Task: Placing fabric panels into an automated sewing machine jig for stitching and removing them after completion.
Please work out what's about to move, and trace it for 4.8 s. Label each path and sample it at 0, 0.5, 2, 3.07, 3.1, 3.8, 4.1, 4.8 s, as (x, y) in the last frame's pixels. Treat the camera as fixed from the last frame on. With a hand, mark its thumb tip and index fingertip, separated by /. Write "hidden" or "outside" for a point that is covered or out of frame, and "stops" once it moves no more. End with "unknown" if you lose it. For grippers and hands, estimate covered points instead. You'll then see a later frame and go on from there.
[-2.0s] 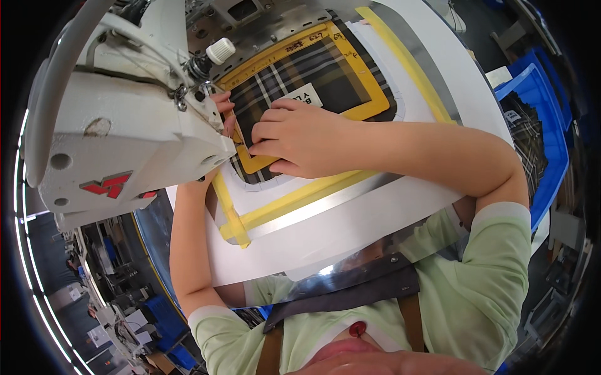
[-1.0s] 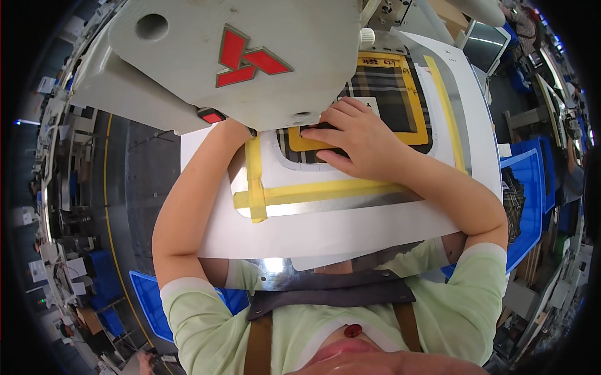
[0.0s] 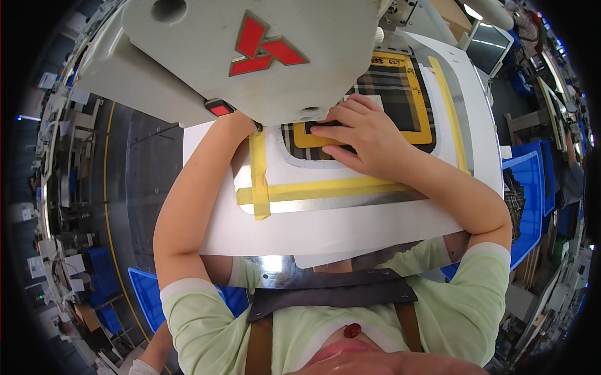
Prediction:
plaid fabric panel with labeled pocket: (383, 97) (387, 89) (351, 170) (360, 159) stops
left hand: (294, 99)/(303, 68) (293, 82)/(301, 56) (283, 119)/(281, 101) (337, 162)/(342, 131) (337, 163)/(342, 131) (324, 169)/(329, 134) (330, 171)/(334, 139) (329, 171)/(335, 140)
right hand: (331, 147)/(318, 132) (331, 136)/(323, 123) (334, 153)/(326, 128) (396, 156)/(400, 126) (396, 157)/(400, 127) (397, 154)/(404, 127) (401, 152)/(410, 128) (404, 154)/(411, 129)

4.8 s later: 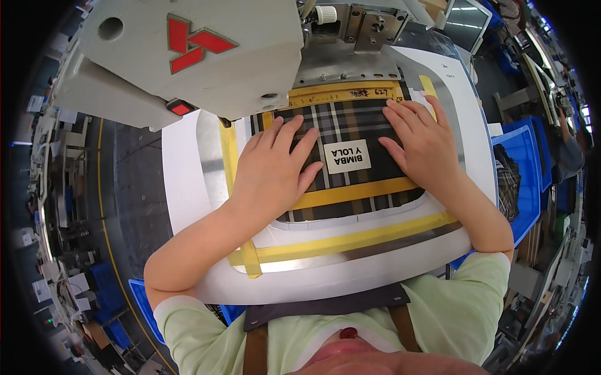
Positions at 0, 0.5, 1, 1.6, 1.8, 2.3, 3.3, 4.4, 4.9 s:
plaid fabric panel with labeled pocket: (344, 148) (341, 148) (341, 148) (365, 150) (364, 147) (366, 142) (341, 129) (345, 134) (310, 116)
left hand: (310, 163)/(312, 131) (304, 162)/(307, 132) (299, 161)/(305, 132) (354, 155)/(348, 120) (358, 152)/(352, 117) (358, 144)/(352, 115) (366, 158)/(387, 144) (374, 192)/(382, 165) (354, 167)/(357, 137)
right hand: (386, 138)/(391, 111) (380, 139)/(386, 111) (376, 143)/(383, 112) (380, 147)/(386, 118) (382, 147)/(389, 119) (389, 146)/(386, 118) (408, 185)/(399, 172) (406, 182)/(396, 168) (392, 147)/(382, 136)

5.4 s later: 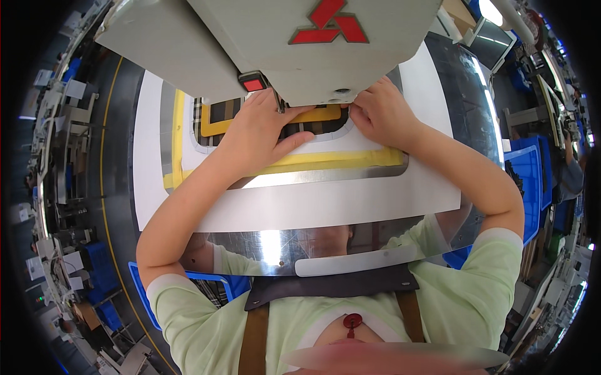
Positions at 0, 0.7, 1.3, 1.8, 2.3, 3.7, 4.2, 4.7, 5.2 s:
plaid fabric panel with labeled pocket: (230, 117) (259, 106) (273, 105) (287, 99) (361, 99) (158, 281) hidden hidden hidden
left hand: (307, 136)/(305, 106) (339, 258)/(343, 234) (309, 198)/(318, 186) (256, 206)/(260, 196) (245, 192)/(248, 186) (161, 305)/(151, 299) (127, 277)/(129, 270) (275, 213)/(273, 200) (280, 198)/(281, 187)
right hand: (358, 107)/(353, 107) (359, 104)/(354, 100) (381, 117)/(375, 84) (390, 129)/(382, 95) (455, 86)/(451, 85) (307, 177)/(308, 174) (353, 179)/(345, 156) (346, 197)/(340, 183) (331, 196)/(320, 178)

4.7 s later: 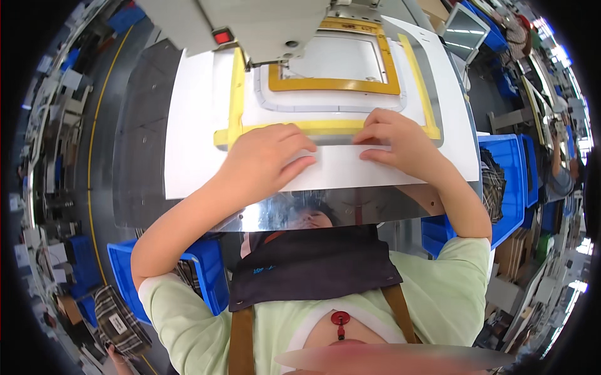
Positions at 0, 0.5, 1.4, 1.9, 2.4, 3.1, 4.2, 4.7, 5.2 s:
left hand: (307, 160)/(306, 148) (313, 146)/(310, 139) (302, 138)/(302, 111) (296, 134)/(295, 96) (290, 130)/(289, 94) (295, 130)/(291, 94) (323, 138)/(319, 123) (306, 139)/(282, 124) (177, 219)/(167, 221)
right hand: (367, 154)/(363, 141) (358, 146)/(350, 130) (303, 84)/(316, 83) (307, 84)/(323, 82) (365, 85)/(383, 89) (365, 87)/(388, 78) (387, 70)/(386, 72) (406, 67)/(395, 68) (386, 105)/(375, 99)

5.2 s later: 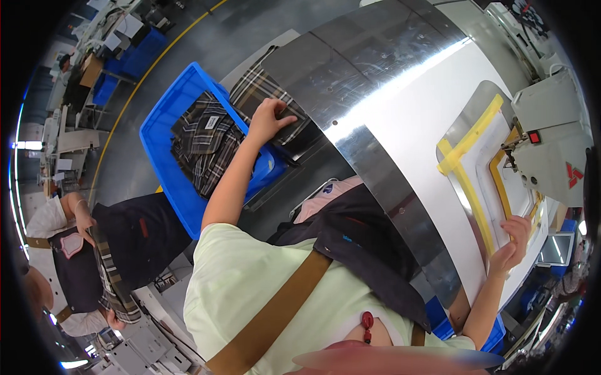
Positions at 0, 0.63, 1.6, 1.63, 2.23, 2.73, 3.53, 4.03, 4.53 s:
plain plaid fabric panel: (268, 101) (269, 110) (394, 113) (395, 112) (409, 122) (427, 138) (476, 191) (468, 186) (483, 175)
left hand: (291, 114)/(281, 105) (244, 86)/(251, 87) (425, 127)/(420, 118) (432, 115)/(426, 105) (466, 109)/(457, 95) (481, 109)/(478, 93) (483, 107)/(487, 95) (476, 104)/(482, 94) (464, 89)/(470, 81)
right hand: (512, 242)/(506, 229) (473, 226)/(473, 226) (466, 221)/(470, 222) (465, 221)/(470, 221) (447, 188)/(443, 172) (459, 199)/(460, 179) (483, 256)/(492, 239) (522, 207)/(523, 205) (530, 191)/(530, 191)

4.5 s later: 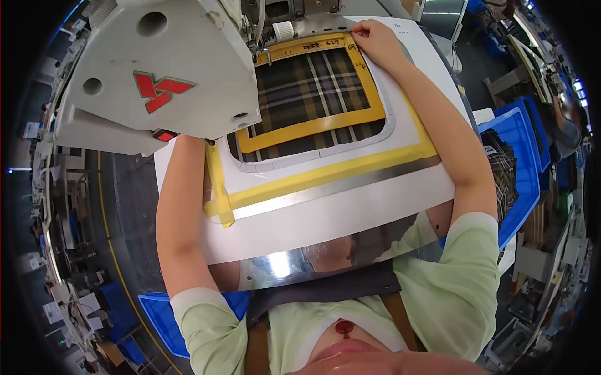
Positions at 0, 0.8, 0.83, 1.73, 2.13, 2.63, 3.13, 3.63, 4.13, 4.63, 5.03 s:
small plaid pocket piece with label: hidden hidden hidden hidden hidden hidden (513, 219) (481, 186) (494, 185) (493, 177) (359, 298)
left hand: (206, 103)/(201, 91) (267, 195)/(268, 172) (279, 196)/(282, 170) (283, 196)/(279, 169) (281, 199)/(279, 173) (279, 197)/(278, 173) (270, 184)/(269, 165) (264, 182)/(266, 163) (269, 182)/(270, 163) (281, 195)/(284, 168) (332, 202)/(344, 190)
right hand: (352, 33)/(354, 31) (378, 150)/(376, 133) (372, 159)/(369, 141) (372, 163)/(372, 145) (372, 165)/(371, 147) (368, 166)/(369, 149) (416, 224)/(419, 213) (487, 185)/(499, 185) (516, 179)/(518, 178) (516, 160)/(519, 143) (368, 199)/(361, 192)

